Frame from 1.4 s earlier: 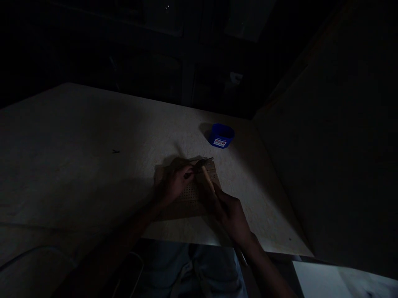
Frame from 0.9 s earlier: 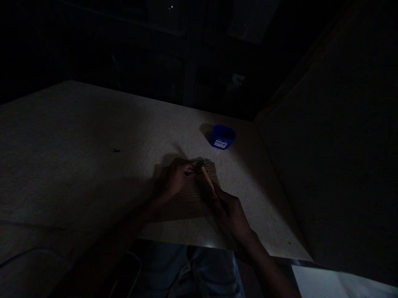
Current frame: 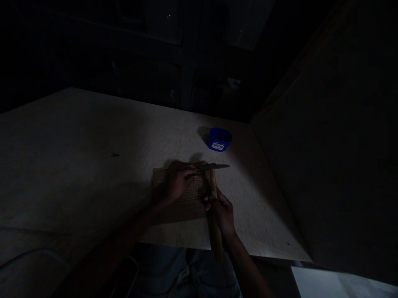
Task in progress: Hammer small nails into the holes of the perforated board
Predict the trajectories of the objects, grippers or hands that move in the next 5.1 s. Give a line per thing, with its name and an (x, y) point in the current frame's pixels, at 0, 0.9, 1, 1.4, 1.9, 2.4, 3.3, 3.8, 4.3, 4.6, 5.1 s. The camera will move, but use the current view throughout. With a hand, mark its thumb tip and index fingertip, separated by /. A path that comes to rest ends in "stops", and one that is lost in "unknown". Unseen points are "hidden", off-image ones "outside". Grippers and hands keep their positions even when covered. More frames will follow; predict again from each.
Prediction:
wooden-handled hammer: (215, 197) (221, 200) (221, 200) (223, 200) (221, 200) (222, 201) (220, 198) (218, 197) (211, 195) (209, 194) (207, 194)
small dark nail: (115, 154) (113, 156) (113, 156) (112, 157) (142, 151) (192, 171) (193, 173) (191, 174) hidden hidden hidden
right hand: (211, 195)/(206, 198) (217, 197)/(213, 196) (218, 196)/(214, 195) (219, 195)/(217, 193) (220, 194)/(218, 194) (220, 193)/(217, 192) (217, 193)/(213, 194) (214, 196)/(210, 196) (209, 205)/(203, 196) (207, 204)/(202, 196) (207, 201)/(201, 201)

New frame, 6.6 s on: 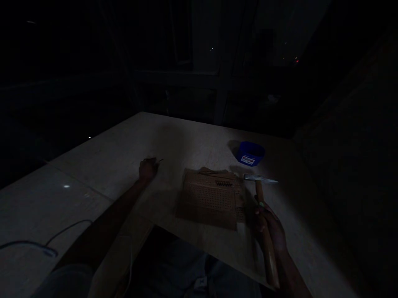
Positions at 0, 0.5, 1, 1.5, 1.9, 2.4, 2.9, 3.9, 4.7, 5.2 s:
wooden-handled hammer: (262, 212) (264, 213) (263, 213) (252, 210) (251, 209) (251, 207) (239, 204) (232, 201) (259, 215) (280, 243)
small dark nail: (160, 161) (170, 158) (215, 177) (218, 182) (218, 182) (218, 182) hidden hidden hidden hidden
left hand: (159, 163)/(158, 159) (170, 158)/(171, 158) (216, 178)/(211, 177) (216, 182)/(217, 180) (215, 183)/(218, 183) (215, 184)/(218, 183) (215, 184)/(216, 175) (215, 185)/(217, 179) (215, 184)/(218, 179) (201, 189)/(189, 172)
right hand: (258, 208)/(257, 210) (258, 207)/(257, 209) (257, 206)/(256, 208) (246, 206)/(243, 208) (246, 204)/(242, 209) (246, 204)/(242, 209) (235, 212)/(229, 200) (231, 209)/(225, 207) (254, 211)/(250, 216) (277, 239)/(269, 242)

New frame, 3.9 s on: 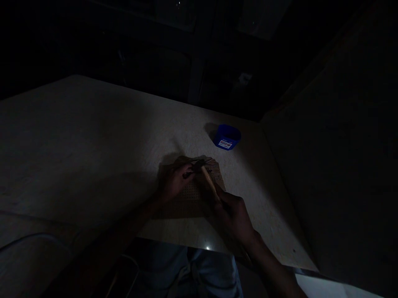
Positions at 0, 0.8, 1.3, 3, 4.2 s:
wooden-handled hammer: (214, 192) (239, 200) (254, 220) (249, 193) (249, 187)
left hand: (193, 174)/(195, 168) (193, 173)/(196, 167) (178, 181)/(162, 163) (193, 167)/(194, 165) (195, 168)/(198, 168)
right hand: (214, 202)/(207, 199) (234, 197)/(230, 202) (253, 218)/(245, 221) (246, 205)/(248, 180) (246, 178)/(249, 164)

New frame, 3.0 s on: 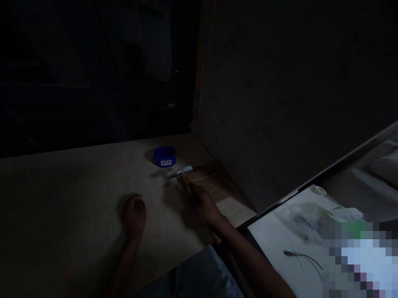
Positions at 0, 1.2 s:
wooden-handled hammer: (192, 193) (199, 188)
right hand: (194, 204)/(188, 184) (193, 182)/(192, 169)

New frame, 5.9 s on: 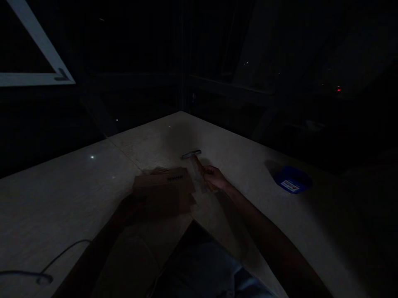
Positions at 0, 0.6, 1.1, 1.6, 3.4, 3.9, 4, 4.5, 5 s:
left hand: (148, 197)/(146, 198) (147, 193)/(141, 185) (174, 186)/(175, 185) (183, 194)/(186, 191) stops
right hand: (203, 177)/(200, 171) (201, 180)/(200, 173) (200, 184)/(200, 178) (203, 184)/(202, 182) (183, 178)/(179, 181) (185, 179)/(182, 181) (183, 180)/(180, 180) (186, 178)/(180, 181) (182, 178)/(179, 179)

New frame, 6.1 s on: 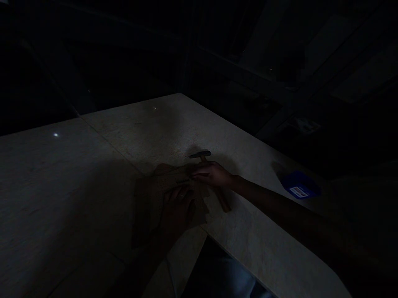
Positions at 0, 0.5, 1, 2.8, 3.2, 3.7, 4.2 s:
right hand: (194, 176)/(190, 176) (197, 161)/(195, 162) (189, 173)/(190, 173) (192, 174)/(191, 181) (197, 175)/(190, 174) (199, 160)/(197, 162) (189, 170)/(193, 174)

